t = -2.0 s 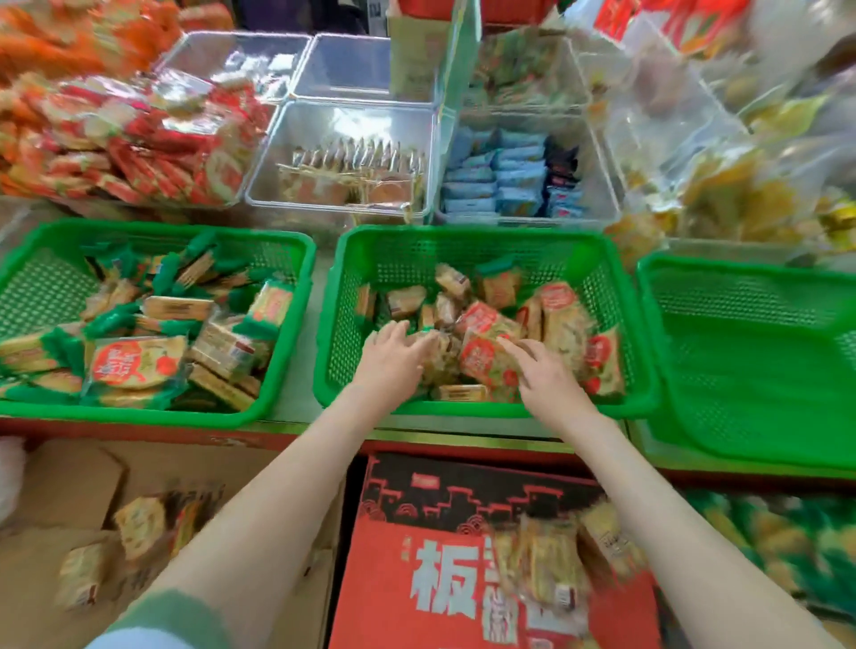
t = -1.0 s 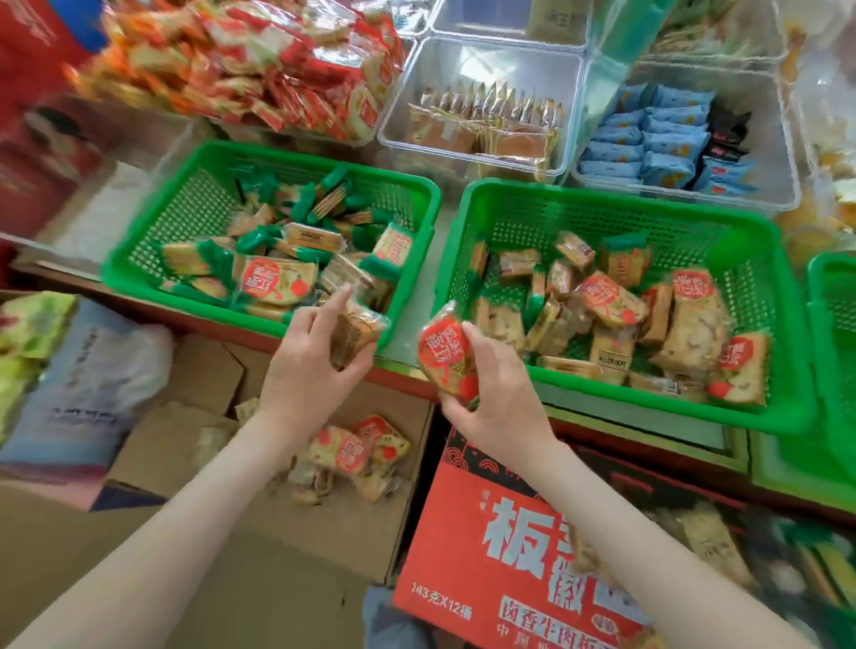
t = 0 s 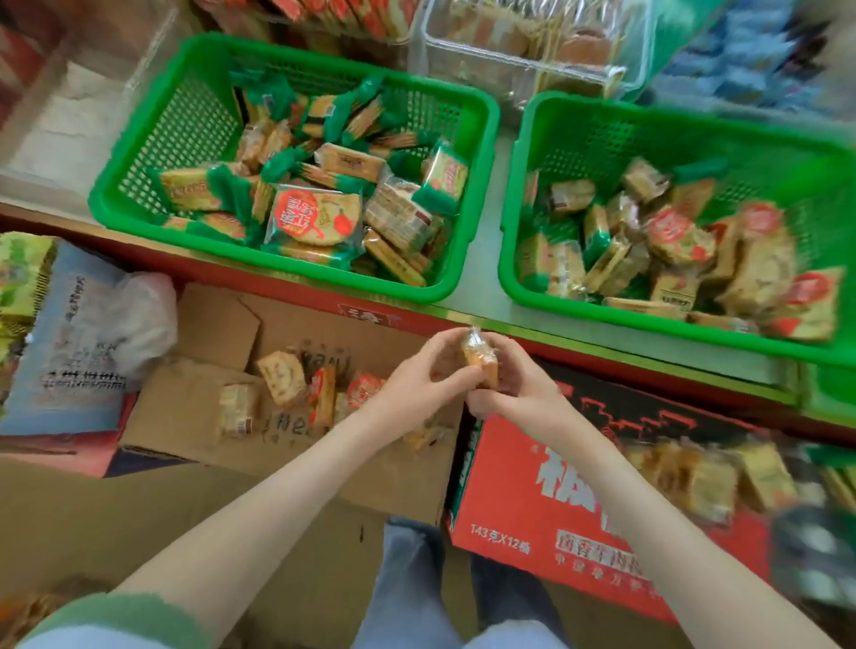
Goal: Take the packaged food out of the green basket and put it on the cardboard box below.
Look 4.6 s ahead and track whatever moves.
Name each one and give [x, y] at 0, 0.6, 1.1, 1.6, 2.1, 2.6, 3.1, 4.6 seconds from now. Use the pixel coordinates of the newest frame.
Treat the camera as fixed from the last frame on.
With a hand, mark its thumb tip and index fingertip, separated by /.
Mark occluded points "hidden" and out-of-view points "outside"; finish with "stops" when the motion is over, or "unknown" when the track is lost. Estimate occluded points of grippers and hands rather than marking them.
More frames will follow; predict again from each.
tan cracker packet: [479, 356] [584, 427] stops
red-label biscuit packet: [678, 237] [678, 237] [663, 234] [714, 229] [509, 313] [348, 357] [341, 363] hidden
clear-wrapped biscuit packet: hidden hidden hidden hidden [420, 238] [250, 367] [275, 381] hidden
left hand: [484, 368]/[477, 326] [595, 307]/[609, 289] [602, 272]/[634, 280] [600, 249]/[634, 231] [430, 288]/[398, 233] [255, 404]/[215, 362] [288, 412]/[253, 380] [591, 253]/[630, 214]
right hand: [466, 393]/[468, 337] [628, 353]/[630, 316] [660, 261]/[678, 202] [700, 255]/[747, 198] [510, 347]/[529, 285] [349, 379]/[360, 332] [348, 373]/[346, 343] [680, 287]/[684, 225]

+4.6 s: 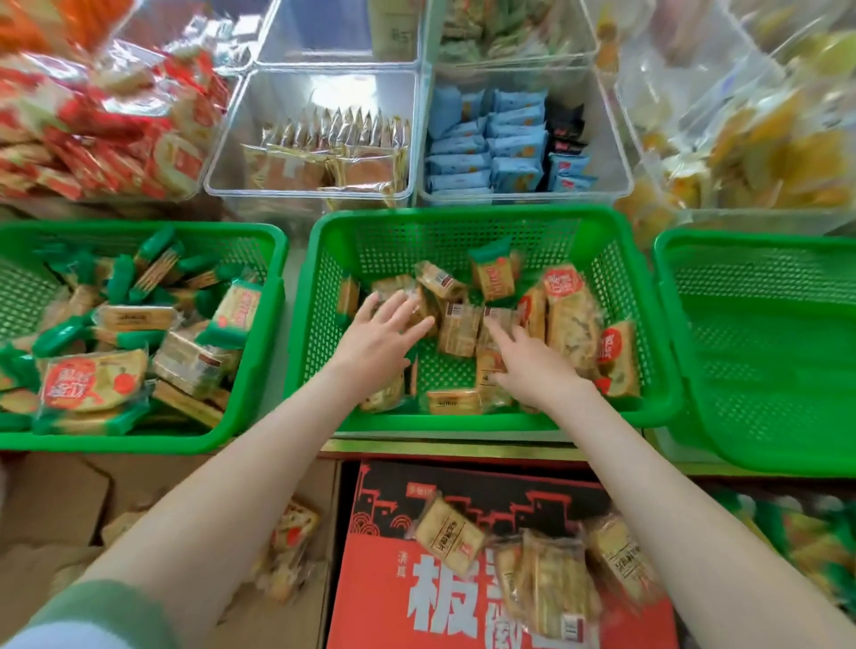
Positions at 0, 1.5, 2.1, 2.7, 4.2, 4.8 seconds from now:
tan cracker packet: hidden [394, 299] [361, 489] [372, 558] [401, 592] [401, 592]
tan cracker packet: [440, 281] [429, 290] [457, 421] [427, 637] [447, 593] [447, 593]
tan cracker packet: [492, 371] [492, 371] [492, 371] [492, 371] [482, 360] [404, 506]
long red-label raisin biscuit packet: [571, 317] [571, 317] [571, 317] [571, 317] [565, 312] [502, 372]
left hand: [405, 352]/[432, 309] [382, 309]/[388, 272] [354, 526]/[336, 451] [386, 583]/[360, 523] [448, 353]/[483, 337] [404, 541]/[381, 485]
right hand: [495, 369]/[483, 309] [459, 348]/[412, 291] [451, 455]/[458, 373] outside/[422, 604] [548, 375]/[548, 303] [469, 416]/[491, 335]

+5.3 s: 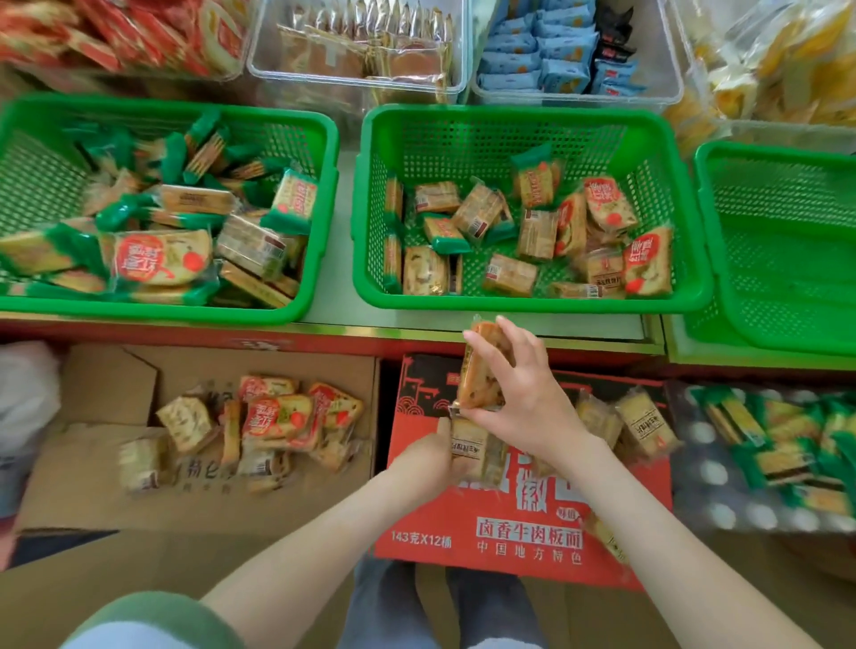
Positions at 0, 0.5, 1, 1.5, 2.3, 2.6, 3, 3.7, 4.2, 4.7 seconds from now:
tan cracker packet with barcode: [143, 463] [143, 463] [143, 463] [139, 454] [368, 423] [551, 407] [543, 431] [467, 446] stops
long red-label raisin biscuit packet: [481, 364] [353, 393] [162, 463] [193, 456] stops
left hand: [469, 456]/[446, 414] [297, 441]/[281, 404] [131, 513]/[112, 466] [155, 476]/[145, 446] [355, 449]/[352, 394] [495, 444]/[502, 394] [480, 445]/[498, 398] [428, 406]/[436, 371] [435, 230]/[476, 221] [455, 226]/[460, 212]
right hand: [463, 410]/[467, 333] [341, 437]/[333, 354] [167, 493]/[139, 433] [184, 459]/[155, 415] [383, 450]/[367, 393] [547, 435]/[570, 394] [536, 454]/[562, 409] [469, 431]/[479, 382] [523, 231]/[490, 171] [502, 226]/[492, 183]

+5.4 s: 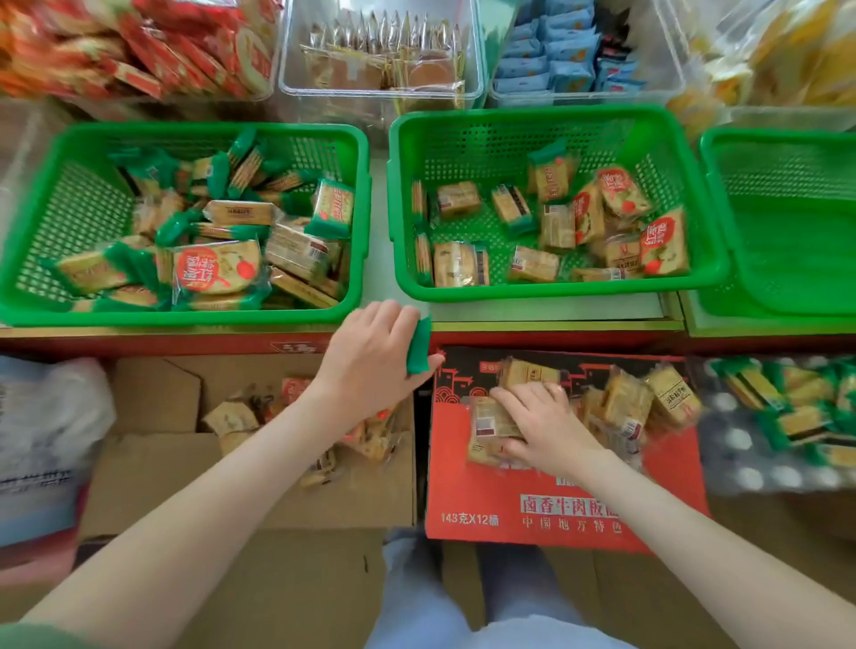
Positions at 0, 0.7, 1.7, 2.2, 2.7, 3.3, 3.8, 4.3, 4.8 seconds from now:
green-ended cracker packet: [419, 345] [723, 327] hidden hidden hidden hidden hidden hidden hidden
tan cracker packet: [534, 265] [534, 265] [534, 265] [534, 265] [534, 265] [510, 238] [558, 250] [648, 379] [666, 402]
red-label biscuit packet: [588, 213] [588, 213] [588, 213] [588, 213] [588, 213] [578, 205] [632, 228] [742, 358] [752, 411]
left hand: [438, 352]/[405, 325] [757, 340]/[739, 318] [736, 300]/[724, 263] [543, 258]/[547, 213] [516, 279]/[554, 247] [491, 244]/[525, 208] [547, 284]/[551, 224] [636, 412]/[643, 351] [675, 421]/[633, 370]
right hand: [496, 439]/[491, 385] [673, 378]/[695, 327] outside [639, 253]/[625, 208] [645, 262]/[629, 203] [592, 230]/[572, 185] [661, 236]/[643, 208] [786, 380]/[769, 347] [801, 435]/[781, 404]

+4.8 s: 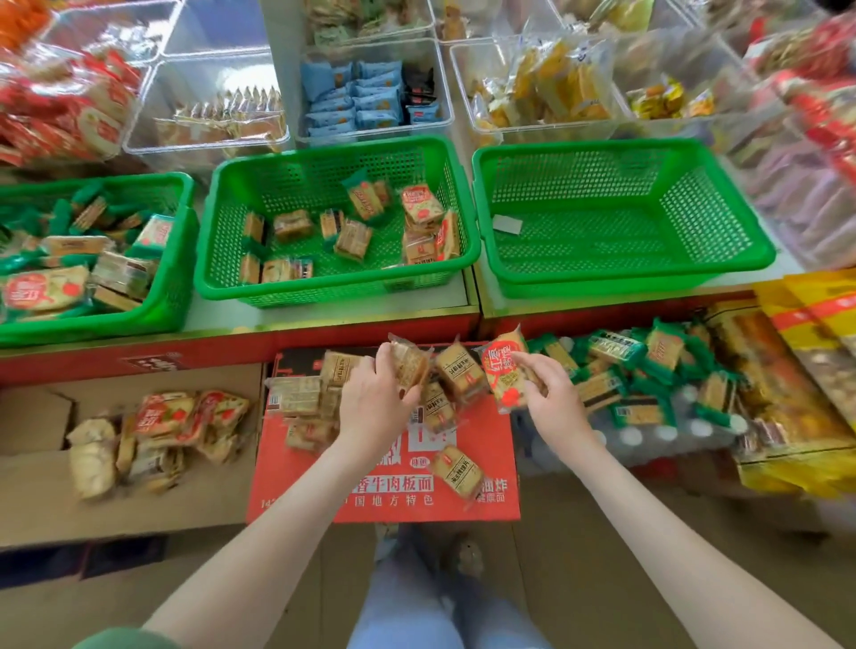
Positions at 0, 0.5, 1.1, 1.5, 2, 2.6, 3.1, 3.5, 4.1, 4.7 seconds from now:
red-label biscuit packet: [506, 369] [455, 363] [194, 400] [172, 405] [151, 393] [161, 394] stops
red-label biscuit packet: [45, 289] [45, 289] [45, 289] [45, 289] [45, 289] [57, 281] outside [37, 484] [46, 482] [46, 482]
left hand: [418, 380]/[382, 339] [392, 384]/[369, 347] [112, 475]/[89, 451] [66, 449]/[65, 427] [18, 371]/[28, 348] [53, 293]/[73, 264] outside [49, 486]/[24, 479] [58, 348]/[69, 326] [287, 276]/[279, 263]
right hand: [525, 381]/[508, 356] [472, 366]/[456, 341] [196, 399]/[171, 386] [158, 404]/[151, 388] [119, 389]/[120, 376] [110, 286]/[91, 249] [50, 293]/[41, 264] [47, 439]/[28, 423] [125, 339]/[105, 322] [367, 263]/[357, 212]

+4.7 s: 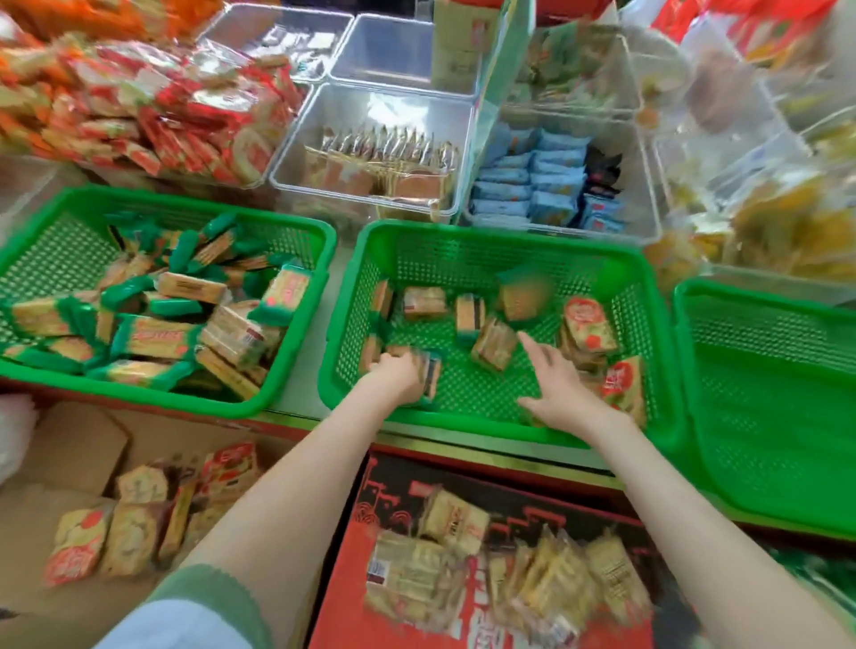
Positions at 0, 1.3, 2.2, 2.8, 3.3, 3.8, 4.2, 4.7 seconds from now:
clear raisin biscuit packet: [403, 361] [170, 483] [139, 526] [139, 526] [139, 526] [139, 526] hidden hidden
tan cracker packet: [495, 344] [225, 451] [296, 492] [482, 583] outside outside outside hidden
green-ended cracker packet: [429, 376] [429, 376] [429, 376] [429, 376] [429, 376] [429, 376] [429, 376] [455, 354]
left hand: [413, 378]/[401, 351] [184, 521]/[128, 465] [205, 527]/[196, 479] [391, 600]/[421, 553] [384, 591]/[416, 542] [413, 548]/[436, 505] [436, 377]/[458, 345] [436, 368]/[464, 334]
right hand: [519, 397]/[520, 329] [199, 482]/[229, 414] [267, 512]/[301, 452] [453, 602]/[502, 543] outside/[466, 630] [461, 621]/[465, 565] [543, 391]/[562, 339] [499, 348]/[495, 303]

